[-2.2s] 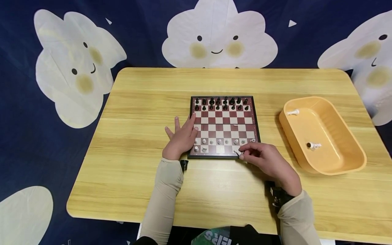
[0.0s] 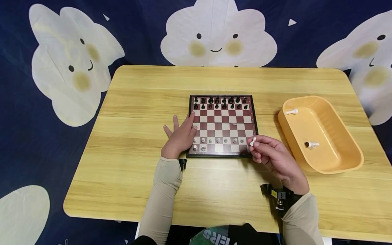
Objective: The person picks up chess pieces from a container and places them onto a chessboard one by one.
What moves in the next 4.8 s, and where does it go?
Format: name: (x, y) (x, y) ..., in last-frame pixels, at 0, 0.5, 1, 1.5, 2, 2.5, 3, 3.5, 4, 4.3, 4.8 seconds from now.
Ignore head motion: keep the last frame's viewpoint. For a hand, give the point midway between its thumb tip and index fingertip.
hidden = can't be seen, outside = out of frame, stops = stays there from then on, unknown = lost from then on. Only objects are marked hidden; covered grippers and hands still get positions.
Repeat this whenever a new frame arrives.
white chess bishop: (252, 142) (250, 143) (248, 144) (247, 144) (254, 141) (248, 147) (244, 149) (238, 150) (235, 150) stops
right hand: (251, 144) (249, 145) (247, 147) (247, 146) (253, 143) (249, 149) (246, 152) (239, 153) (239, 154) (269, 149) unknown

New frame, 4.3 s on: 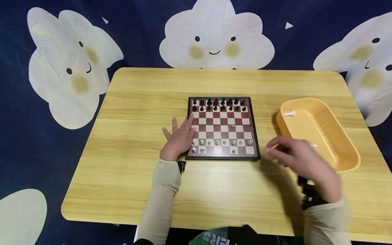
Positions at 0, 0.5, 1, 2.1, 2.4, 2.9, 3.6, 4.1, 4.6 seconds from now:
small white chess piece: hidden hidden hidden (261, 146) (257, 147) (253, 152) hidden hidden hidden

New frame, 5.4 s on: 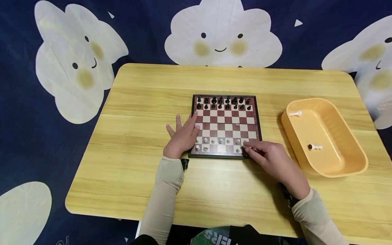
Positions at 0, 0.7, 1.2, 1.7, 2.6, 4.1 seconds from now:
white chess bishop: (238, 150) hidden hidden hidden (263, 145) (229, 152)
right hand: (245, 149) (247, 146) (255, 141) (266, 134) (264, 140) (231, 152)

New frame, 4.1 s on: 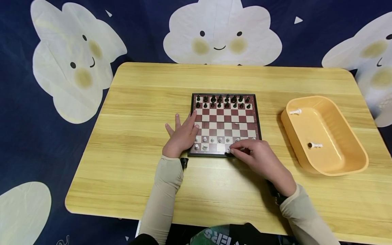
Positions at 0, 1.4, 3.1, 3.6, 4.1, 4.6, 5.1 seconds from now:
white chess bishop: (228, 150) (212, 148) stops
white chess queen: (315, 145) (315, 145) hidden (300, 128) (260, 145) (234, 148) (226, 146)
right hand: (230, 151) (211, 147) unknown

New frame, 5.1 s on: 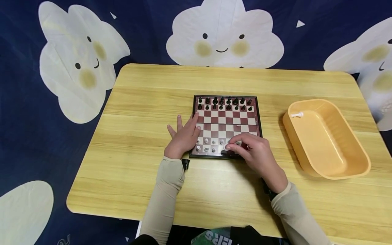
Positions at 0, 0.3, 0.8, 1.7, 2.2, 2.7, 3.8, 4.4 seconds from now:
white chess king: (298, 114) (298, 114) (298, 114) (298, 114) (297, 115) (300, 111) (231, 150) (231, 150)
right hand: (228, 147) (227, 148) (224, 149) (229, 145) (302, 117) (294, 117) (240, 144) (253, 143)

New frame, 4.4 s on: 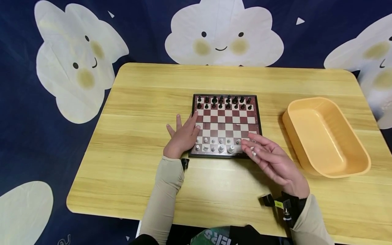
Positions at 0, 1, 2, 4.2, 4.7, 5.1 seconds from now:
small white chess piece: (254, 153) (262, 145) (257, 150) stops
small white chess piece: hidden hidden hidden (304, 110) (300, 112) (296, 114)
right hand: (253, 142) (262, 145) (255, 150) (316, 114) (297, 117) (300, 115)

